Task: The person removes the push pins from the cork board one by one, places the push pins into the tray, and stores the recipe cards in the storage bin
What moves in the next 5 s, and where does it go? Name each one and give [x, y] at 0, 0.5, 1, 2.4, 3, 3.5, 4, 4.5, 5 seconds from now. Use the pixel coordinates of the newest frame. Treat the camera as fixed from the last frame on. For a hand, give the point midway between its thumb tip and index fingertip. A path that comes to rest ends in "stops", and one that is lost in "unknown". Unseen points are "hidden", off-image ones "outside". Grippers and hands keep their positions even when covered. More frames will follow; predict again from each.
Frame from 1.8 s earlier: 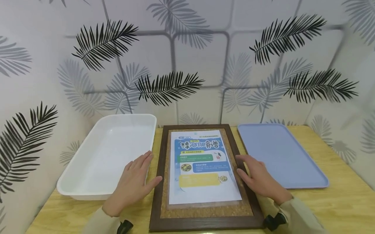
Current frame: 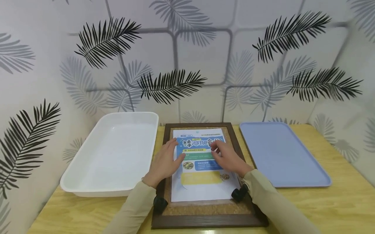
left hand: [183, 146] [187, 143] [189, 142] [191, 139] stops
right hand: [209, 147] [207, 143] [201, 141] [199, 131] stops

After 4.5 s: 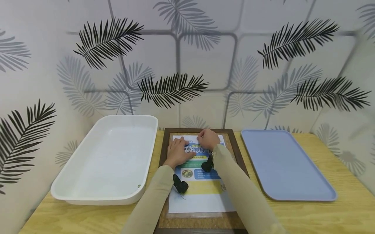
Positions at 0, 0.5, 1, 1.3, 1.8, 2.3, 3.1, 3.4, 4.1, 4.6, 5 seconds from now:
small clear push pin: [197, 138] [198, 138] [198, 137] [198, 137] [199, 137] [200, 138] [211, 142] [216, 143] [226, 145] [245, 140] [256, 142]
right hand: [199, 136] [198, 137] [199, 137] [199, 137] [200, 136] [200, 139] [210, 141] [215, 142] [224, 143] [242, 139] [253, 141]

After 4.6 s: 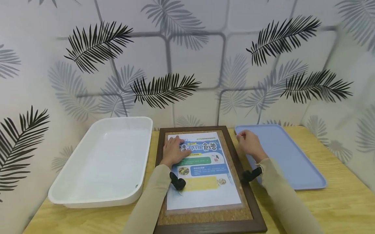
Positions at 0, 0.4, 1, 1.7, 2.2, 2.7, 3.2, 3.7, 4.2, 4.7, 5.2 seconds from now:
small clear push pin: [237, 136] [249, 138] [250, 145] [250, 146] hidden hidden hidden hidden hidden hidden [249, 146]
right hand: [235, 135] [246, 136] [247, 145] [248, 147] [244, 144] [230, 145] [224, 147] stops

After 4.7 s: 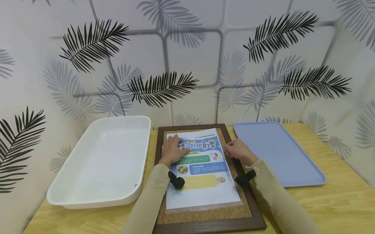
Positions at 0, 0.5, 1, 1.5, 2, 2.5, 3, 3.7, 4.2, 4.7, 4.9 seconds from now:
laminated recipe card: [198, 166] [198, 165] [198, 165] [199, 164] [201, 161] [206, 155] [206, 151] [208, 154] [206, 156] stops
right hand: [225, 148] [223, 146] [217, 150] [217, 151] [219, 147] [223, 142] [225, 141] [229, 146] stops

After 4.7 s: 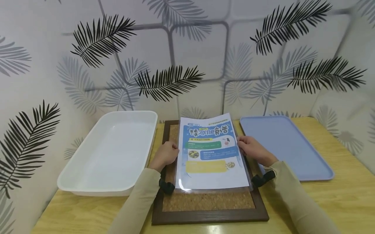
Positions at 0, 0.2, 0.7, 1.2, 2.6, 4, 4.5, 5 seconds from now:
laminated recipe card: [209, 151] [209, 152] [206, 150] [194, 147] [157, 148] [120, 149] [115, 149] [114, 147]
left hand: [180, 147] [179, 147] [175, 142] [164, 136] [132, 143] unknown
right hand: [233, 141] [232, 141] [229, 139] [220, 137] [188, 137] [154, 142] [147, 142] [148, 140]

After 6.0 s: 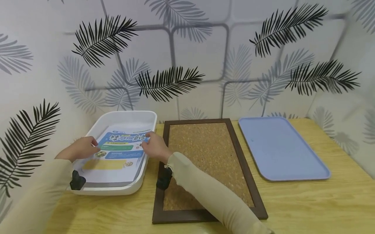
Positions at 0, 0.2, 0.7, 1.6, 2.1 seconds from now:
left hand: [106, 146] [110, 145] [125, 147] [148, 147] [157, 146]
right hand: [149, 137] [149, 138] [149, 142] [162, 144] [175, 141]

